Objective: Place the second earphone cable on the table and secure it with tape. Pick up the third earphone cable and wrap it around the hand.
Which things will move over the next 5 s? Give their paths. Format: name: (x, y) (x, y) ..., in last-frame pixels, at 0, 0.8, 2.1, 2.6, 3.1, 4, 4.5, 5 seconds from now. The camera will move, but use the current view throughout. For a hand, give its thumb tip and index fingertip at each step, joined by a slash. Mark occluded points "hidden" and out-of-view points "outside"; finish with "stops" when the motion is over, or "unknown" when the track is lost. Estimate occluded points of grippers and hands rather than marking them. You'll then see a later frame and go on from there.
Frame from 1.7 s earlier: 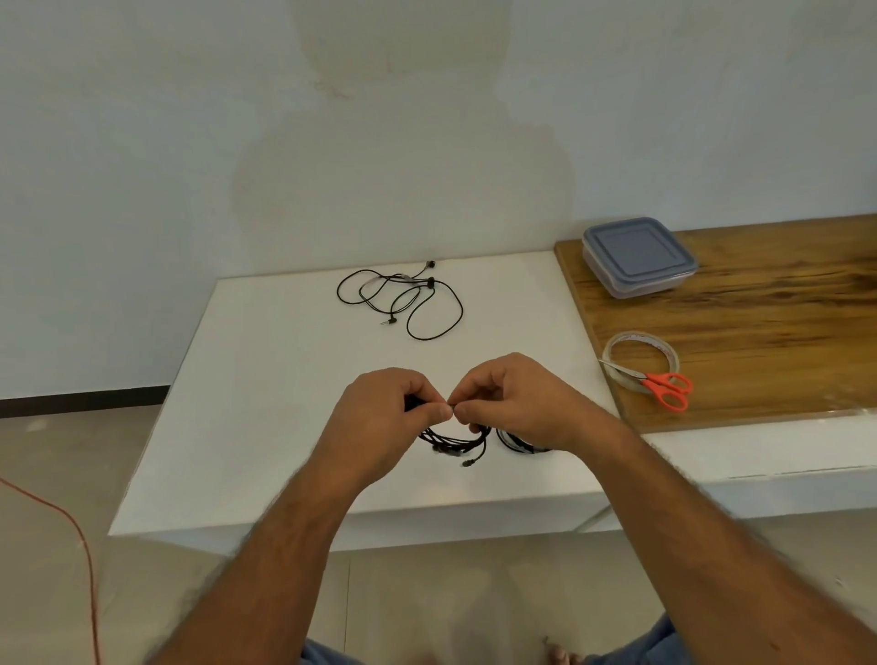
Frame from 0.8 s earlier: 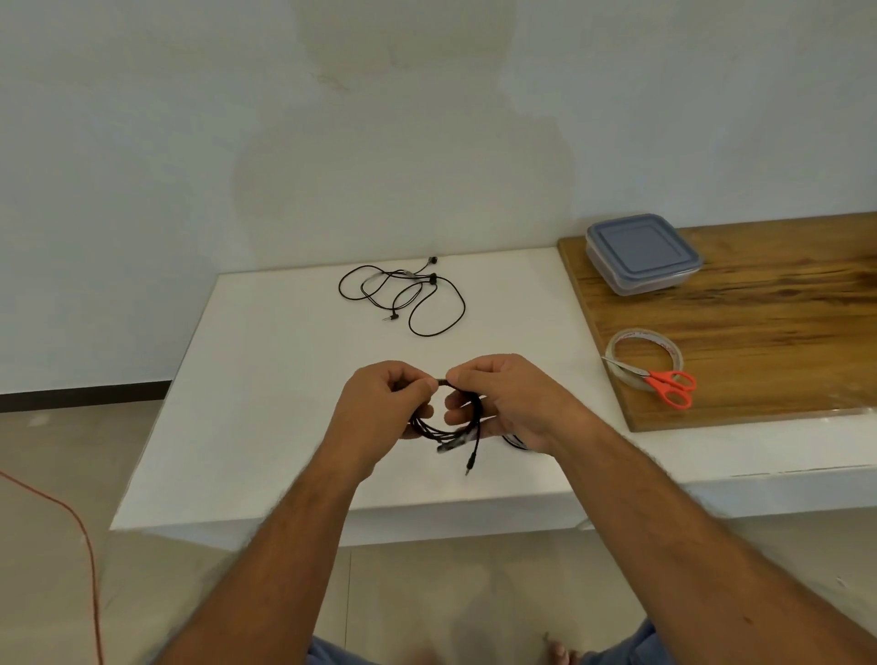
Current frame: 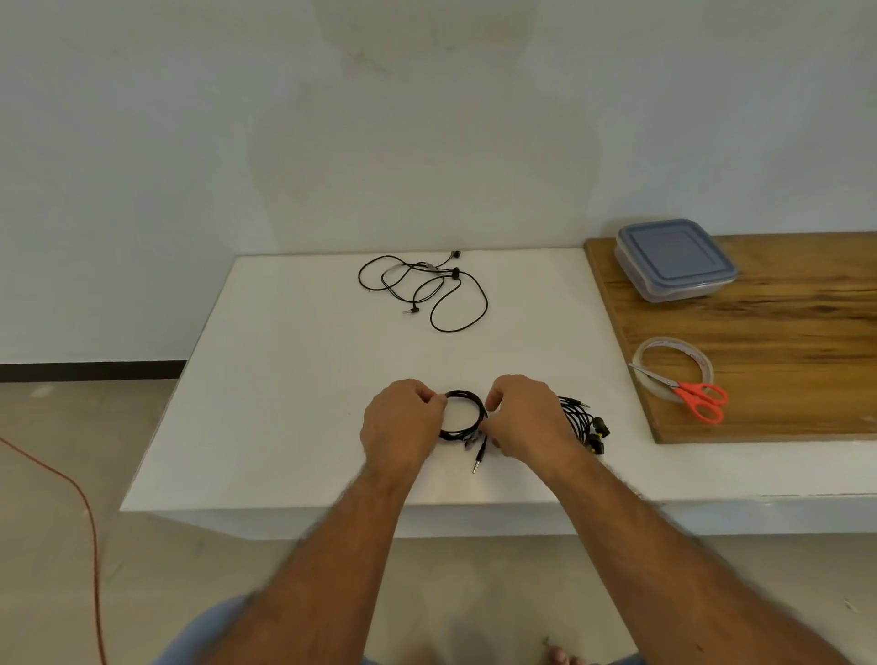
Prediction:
black earphones with angled plug and silver remote: (425, 288) (425, 288) (423, 292) (398, 254) hidden hidden hidden hidden
left hand: (439, 390)/(439, 403) (438, 395)/(428, 417) (392, 293)/(390, 295) (339, 226)/(346, 234) unknown
right hand: (494, 419)/(487, 409) (511, 416)/(500, 401) (462, 309)/(471, 306) (451, 237)/(448, 239) unknown

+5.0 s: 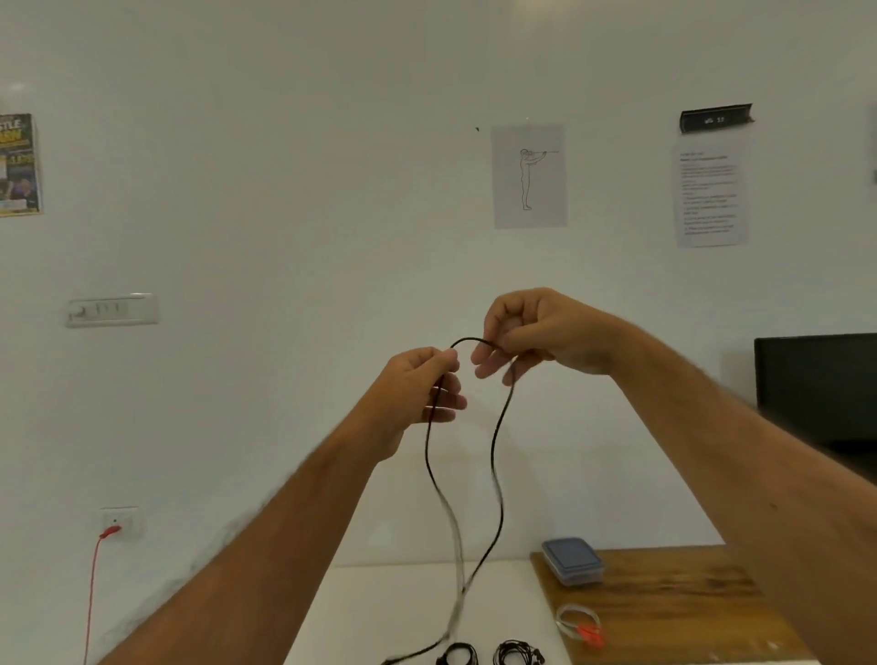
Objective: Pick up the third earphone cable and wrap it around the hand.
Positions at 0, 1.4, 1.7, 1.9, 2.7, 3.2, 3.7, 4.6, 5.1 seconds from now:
black earphones with angled plug and silver remote: (463, 411) (532, 377) (522, 367) (515, 382) (505, 359) (475, 391) (477, 394) (458, 439) (468, 453)
left hand: (453, 351)/(462, 371) (456, 358)/(471, 387) (456, 359)/(468, 388) (464, 357)/(474, 389) (459, 343)/(494, 372) (485, 360)/(510, 367) (486, 341)/(515, 353) (444, 413)/(464, 409) (477, 421)/(480, 463)
right hand: (495, 345)/(487, 342) (489, 328)/(491, 336) (493, 326)/(488, 327) (469, 370)/(462, 363) (494, 323)/(492, 332) (481, 340)/(471, 343) (459, 382)/(462, 388) (487, 443)/(488, 454) (485, 413)/(483, 412)

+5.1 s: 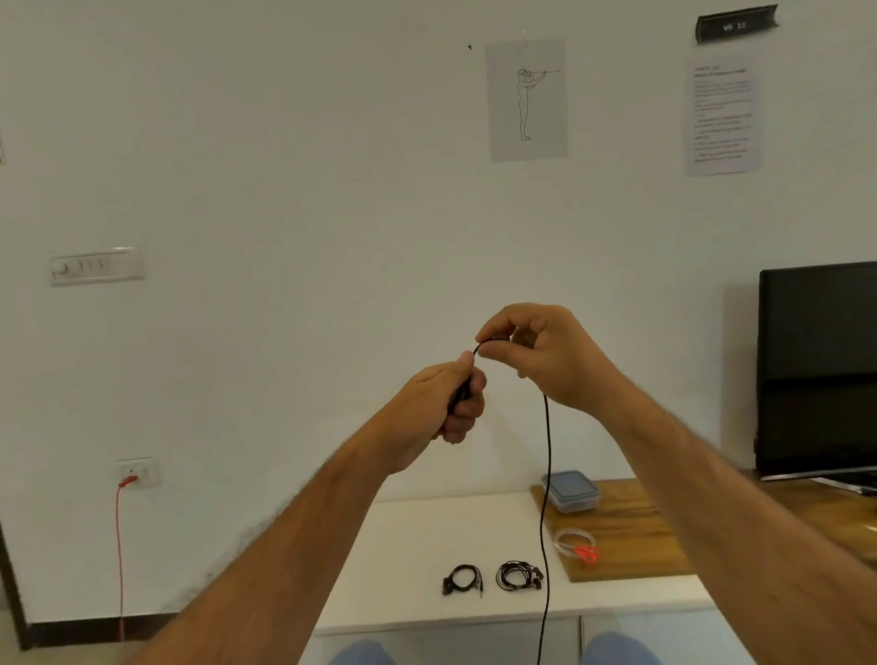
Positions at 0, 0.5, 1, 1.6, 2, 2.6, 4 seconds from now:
black earphones with angled plug and silver remote: (465, 387) (488, 442) (459, 502) (466, 567) (475, 588) (463, 568) (497, 614)
left hand: (473, 354)/(477, 395) (492, 399)/(499, 428) (459, 446)/(487, 466) (460, 531)/(485, 570) (470, 536)/(488, 585) (456, 507)/(478, 533) (501, 554)/(518, 606)
right hand: (482, 346)/(480, 344) (480, 435)/(478, 441) (476, 581)/(454, 575) (474, 553)/(476, 549) (476, 536)/(472, 531) (472, 630)/(458, 643) (495, 575)/(480, 590)

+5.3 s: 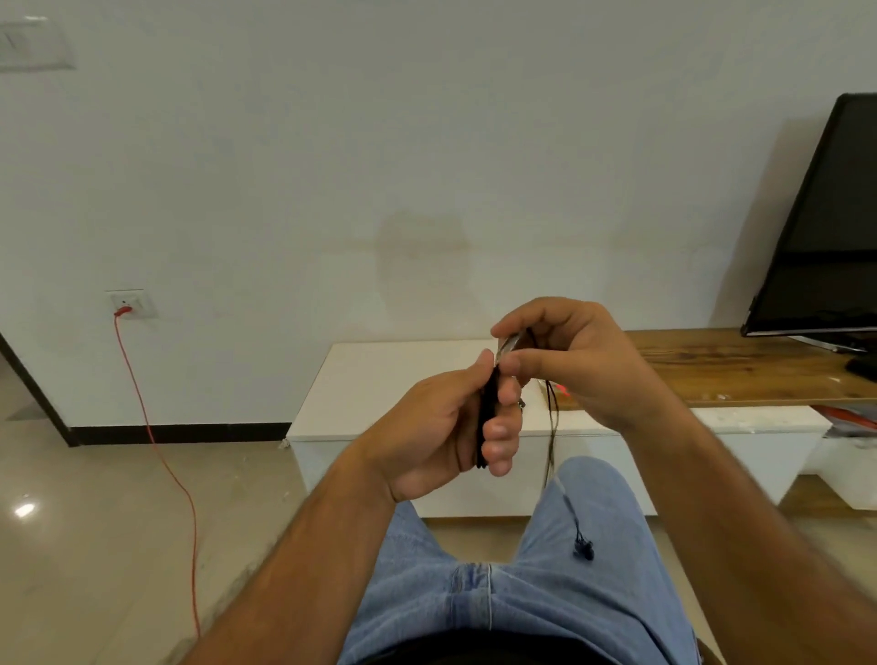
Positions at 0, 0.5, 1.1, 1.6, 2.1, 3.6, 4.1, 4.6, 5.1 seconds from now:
black earphones with angled plug and silver remote: (489, 409) (481, 385) (450, 369) (476, 418) (494, 428) (427, 379) (420, 389) (399, 376) (392, 374)
left hand: (497, 350)/(512, 403) (480, 319)/(505, 354) (442, 310)/(487, 324) (491, 372)/(511, 421) (517, 364)/(503, 421) (414, 340)/(400, 386) (403, 359)/(394, 392) (374, 347)/(378, 381) (370, 360)/(383, 382)
right hand: (495, 368)/(489, 337) (480, 373)/(466, 385) (470, 428)/(454, 438) (509, 397)/(502, 396) (518, 357)/(511, 353) (452, 399)/(445, 392) (437, 410)/(440, 402) (418, 395)/(417, 388) (408, 381)/(408, 374)

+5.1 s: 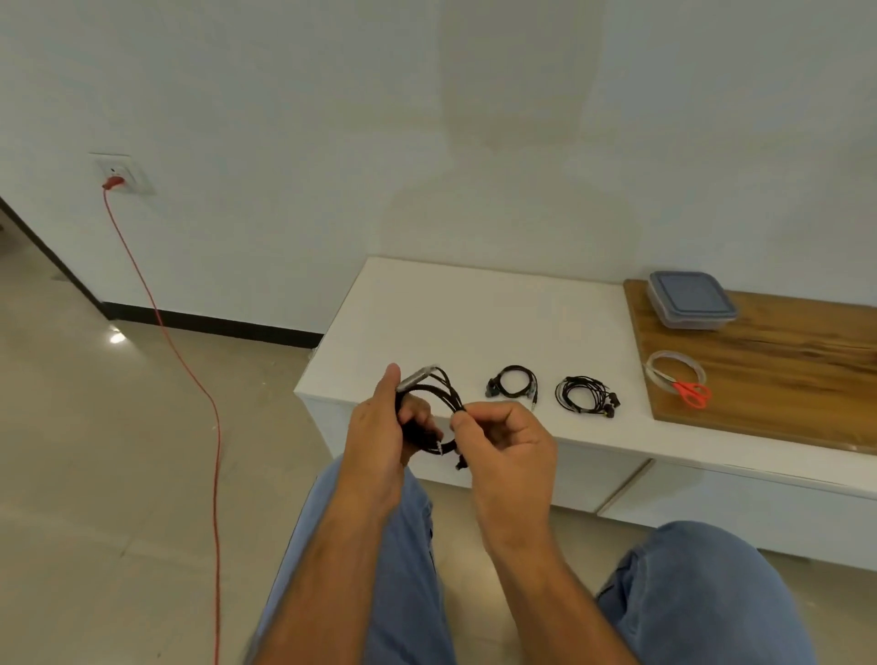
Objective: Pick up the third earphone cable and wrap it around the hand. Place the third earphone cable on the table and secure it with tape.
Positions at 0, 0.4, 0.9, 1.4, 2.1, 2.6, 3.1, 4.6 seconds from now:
black earphones with angled plug and silver remote: (429, 411) (438, 369) (428, 366) (429, 366) (444, 367) stops
orange-handled scissors: (687, 391) (687, 391) (687, 391) (687, 391) (687, 391) (687, 391) (677, 386) (675, 376)
left hand: (396, 364)/(411, 420) (406, 340)/(422, 359) (411, 363)/(414, 364) (412, 363)/(409, 363) (446, 321)/(444, 331) (608, 365)/(608, 363) (649, 377)/(642, 361) (632, 358)/(633, 365)
right hand: (456, 418)/(457, 414) (457, 373)/(457, 371) (448, 371)/(447, 376) (458, 362)/(456, 369) (522, 345)/(516, 347) (700, 384)/(701, 379) (689, 387)/(690, 381) (675, 376)/(682, 374)

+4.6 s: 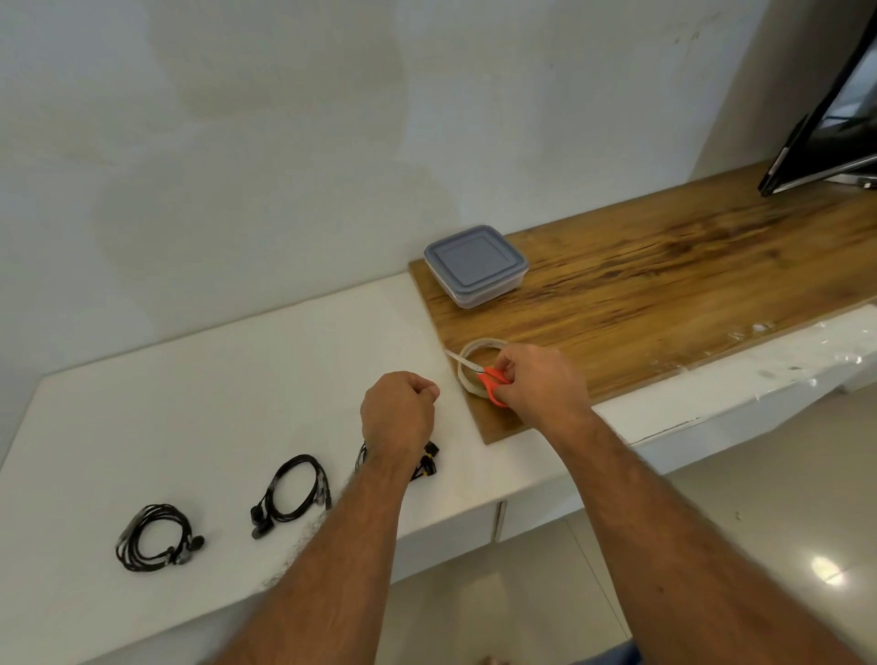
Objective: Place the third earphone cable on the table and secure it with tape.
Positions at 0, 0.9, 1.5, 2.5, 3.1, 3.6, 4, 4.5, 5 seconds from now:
orange-handled scissors: (488, 377) (511, 433) (495, 429) (502, 405) (500, 392) (501, 381) (494, 371) (490, 371) (503, 376)
small strip of clear tape: hidden hidden hidden hidden hidden hidden (402, 375) (398, 383) (284, 450)
left hand: (429, 382)/(435, 388) (438, 405)/(435, 407) (438, 406)/(438, 405) (438, 398)/(444, 406) (423, 393)/(434, 405) (409, 376)/(416, 380) (388, 379)/(394, 382) (379, 387)/(385, 388) (270, 449)/(280, 456)
right hand: (486, 381)/(493, 373) (499, 436)/(504, 452) (484, 425)/(487, 446) (494, 415)/(496, 418) (497, 399)/(504, 399) (502, 383)/(512, 381) (499, 362)/(509, 357) (497, 366)/(504, 361) (282, 450)/(289, 432)

